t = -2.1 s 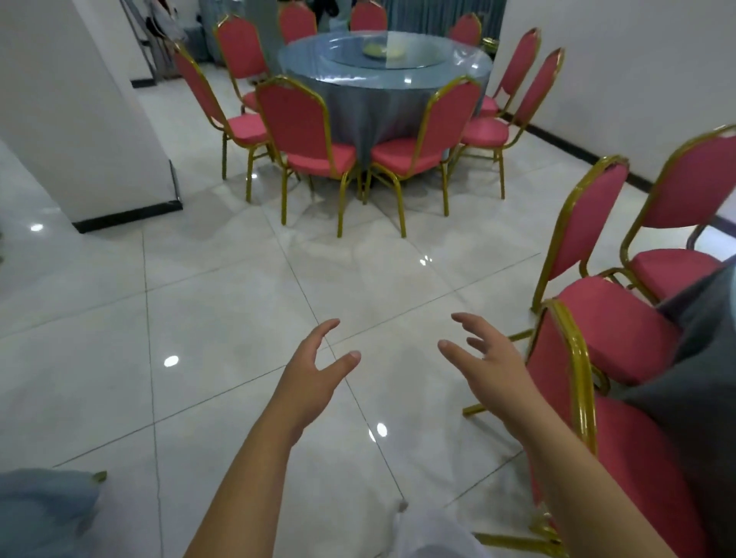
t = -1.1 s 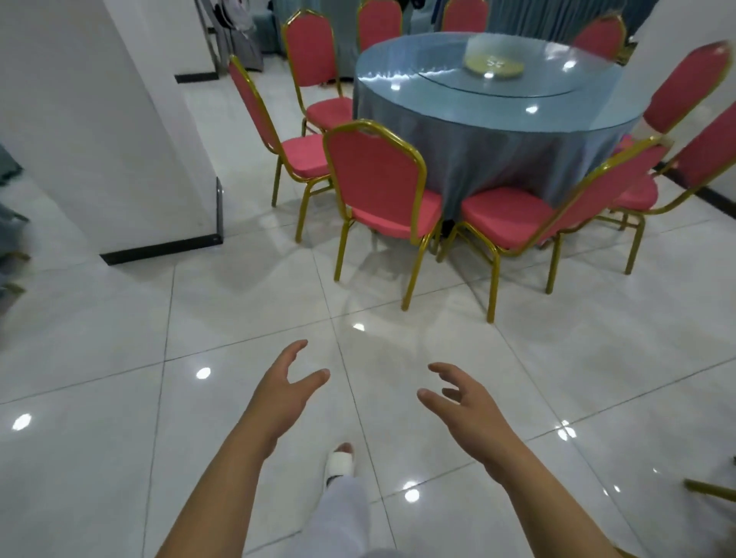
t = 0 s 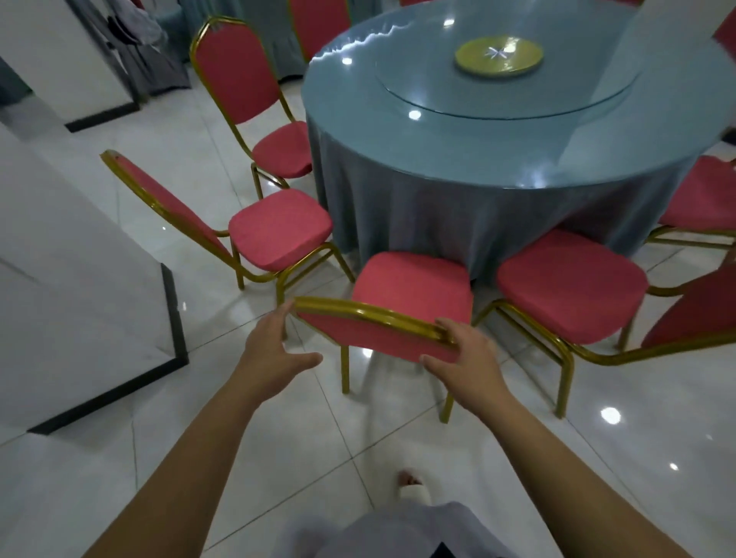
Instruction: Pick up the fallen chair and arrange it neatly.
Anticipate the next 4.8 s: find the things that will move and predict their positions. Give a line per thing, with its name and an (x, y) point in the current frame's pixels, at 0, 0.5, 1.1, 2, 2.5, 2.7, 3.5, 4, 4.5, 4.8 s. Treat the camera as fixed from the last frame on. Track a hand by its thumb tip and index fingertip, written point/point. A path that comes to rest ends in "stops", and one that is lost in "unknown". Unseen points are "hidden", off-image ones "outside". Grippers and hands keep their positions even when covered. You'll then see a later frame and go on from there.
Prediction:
red chair with gold frame: (397, 313) (396, 313) (395, 295) (355, 302) stops
red chair with gold frame: (604, 299) (604, 299) (604, 299) (604, 299) (604, 299) (604, 299) (615, 292) (624, 325) (595, 290) (591, 278)
left hand: (322, 353)/(293, 298) (318, 303)/(325, 273) (301, 267)/(315, 243) (584, 389)/(603, 336) outside outside outside outside outside (725, 288)/(727, 249)
right hand: (420, 356)/(435, 320) (380, 316)/(393, 308) (356, 286)/(373, 281) (637, 383)/(695, 358) outside outside outside outside outside outside

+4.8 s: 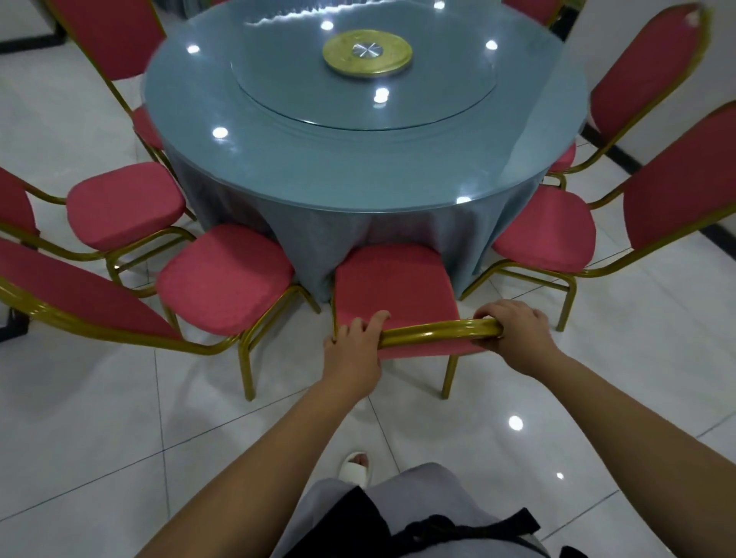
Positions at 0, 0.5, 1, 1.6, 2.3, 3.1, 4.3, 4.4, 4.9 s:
red chair with gold frame: (397, 305) (402, 306) (404, 301) (461, 295) stops
red chair with gold frame: (577, 224) (577, 224) (577, 224) (577, 224) (577, 224) (601, 214) (563, 229) (558, 225) (555, 229)
left hand: (372, 351)/(385, 311) (383, 356)/(388, 317) (501, 348)/(494, 316) (716, 345)/(694, 299) outside outside outside/(729, 193) outside/(721, 184) outside/(719, 179)
right hand: (473, 340)/(474, 321) (464, 344)/(494, 299) (515, 346)/(527, 313) outside outside outside outside/(731, 147) outside/(732, 139) outside/(729, 142)

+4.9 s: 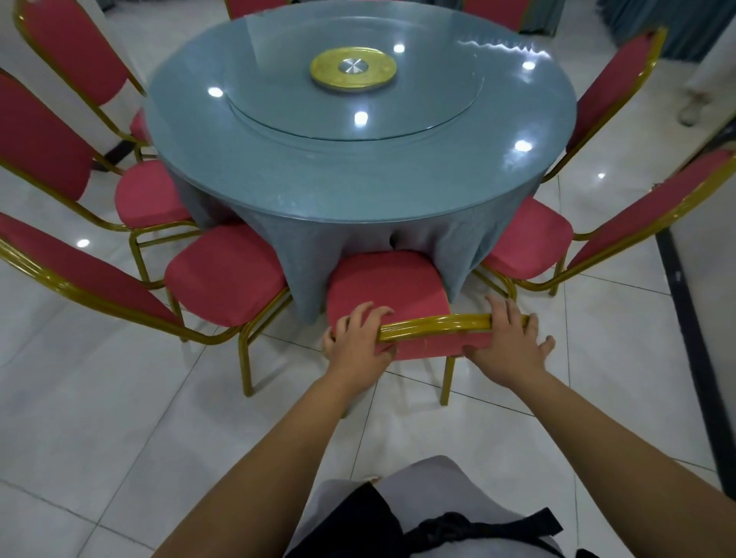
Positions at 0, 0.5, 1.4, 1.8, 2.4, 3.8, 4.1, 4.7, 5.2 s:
red chair with gold frame: (391, 308) (390, 307) (421, 304) stops
red chair with gold frame: (558, 239) (558, 239) (558, 239) (558, 239) (578, 215) (587, 266) (550, 242) (543, 234) (542, 230)
left hand: (396, 346)/(391, 311) (405, 346)/(391, 309) (726, 334)/(684, 290) (734, 233)/(699, 189) (692, 205)/(701, 197) outside (702, 235)/(682, 219) (729, 208)/(694, 181) outside/(693, 168)
right hand: (458, 344)/(490, 296) (467, 349)/(490, 297) outside outside outside outside (726, 192)/(711, 166) (715, 191)/(707, 147) outside/(711, 143)

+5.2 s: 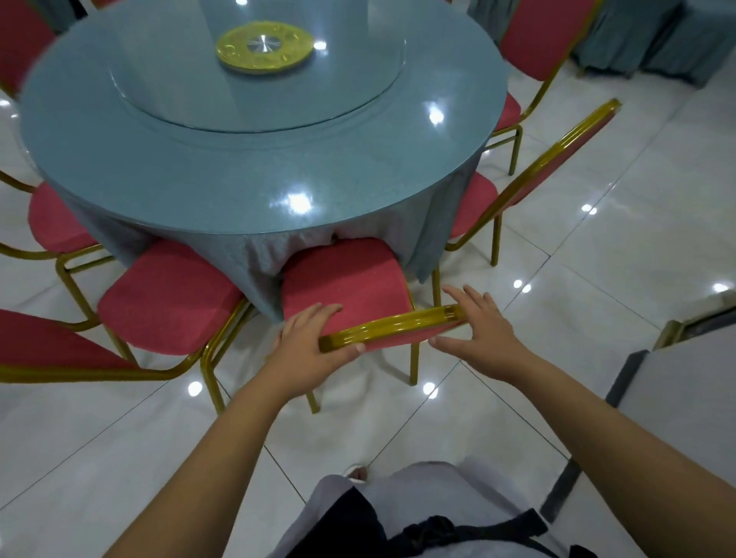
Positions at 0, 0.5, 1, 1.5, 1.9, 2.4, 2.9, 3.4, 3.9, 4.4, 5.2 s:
red chair with gold frame: (351, 299) (366, 305) stops
red chair with gold frame: (500, 193) (500, 193) (500, 193) (505, 182) (500, 176) (485, 189) (522, 227) (532, 235) (484, 216) (481, 212) (463, 220)
left hand: (363, 343)/(344, 302) (564, 269)/(542, 222) (605, 217)/(570, 176) (576, 157)/(572, 151) (573, 159)/(571, 145) (578, 172)/(575, 164) (671, 212)/(652, 197) (697, 189)/(665, 180) (634, 162)/(602, 152) (667, 134)/(606, 143) (729, 59)/(693, 54)
right hand: (427, 336)/(444, 284) (627, 284)/(646, 238) (679, 235)/(688, 199) (685, 162)/(685, 138) (636, 119)/(626, 90) (624, 119)/(627, 119) (696, 133)/(697, 136) (728, 142)/(675, 127) (647, 128)/(613, 107) (653, 120)/(622, 94) (734, 58)/(716, 48)

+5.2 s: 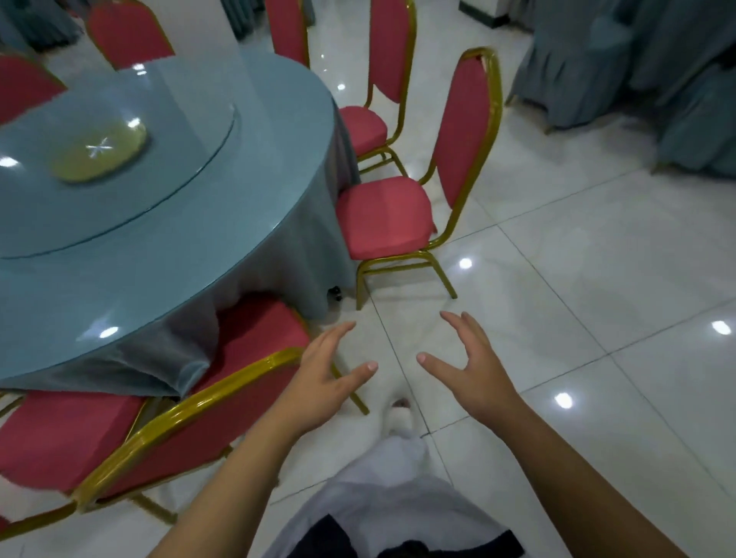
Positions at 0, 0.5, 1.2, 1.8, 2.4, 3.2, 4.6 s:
red chair with gold frame: (414, 201) (414, 201) (411, 193) (408, 205) (414, 257) (371, 241) (372, 225)
left hand: (375, 361)/(355, 318) (454, 179)/(438, 166) (515, 101)/(479, 93) (495, 128)/(484, 115) (501, 214)/(490, 197) (439, 182)/(411, 168) (456, 141)/(416, 137)
right hand: (420, 352)/(442, 308) (500, 179)/(519, 154) (507, 83)/(497, 57) (499, 92)/(476, 61) (513, 160)/(495, 151) (453, 140)/(443, 129) (469, 102)/(435, 86)

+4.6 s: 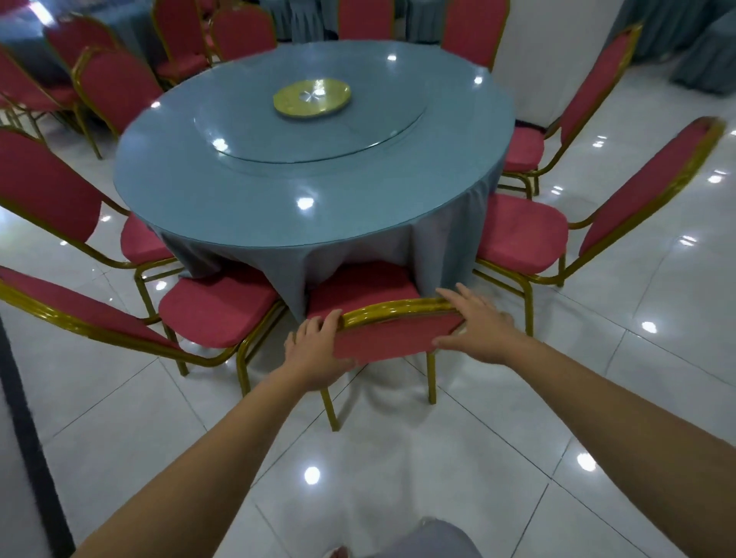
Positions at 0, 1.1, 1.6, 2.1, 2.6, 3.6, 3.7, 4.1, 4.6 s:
red chair with gold frame: (374, 322) (358, 348) (358, 348) (358, 348) (358, 348) (358, 348) (358, 348) (358, 348) hidden
red chair with gold frame: (552, 234) (552, 234) (545, 226) (539, 235) (527, 261) (478, 247) stops
left hand: (358, 355)/(339, 307) (677, 204)/(649, 178) (706, 181)/(669, 169) (688, 194)/(702, 186) (684, 220)/(671, 209) (674, 99)/(647, 98) (669, 90)/(646, 86) (680, 61)/(659, 50) (652, 39)/(616, 53)
right hand: (431, 341)/(438, 286) (734, 173)/outside (702, 145)/(676, 131) (731, 146)/(685, 140) (719, 165)/(688, 169) (679, 107)/(636, 104) (693, 82)/(649, 84) (704, 46)/(680, 39) (654, 27)/(638, 17)

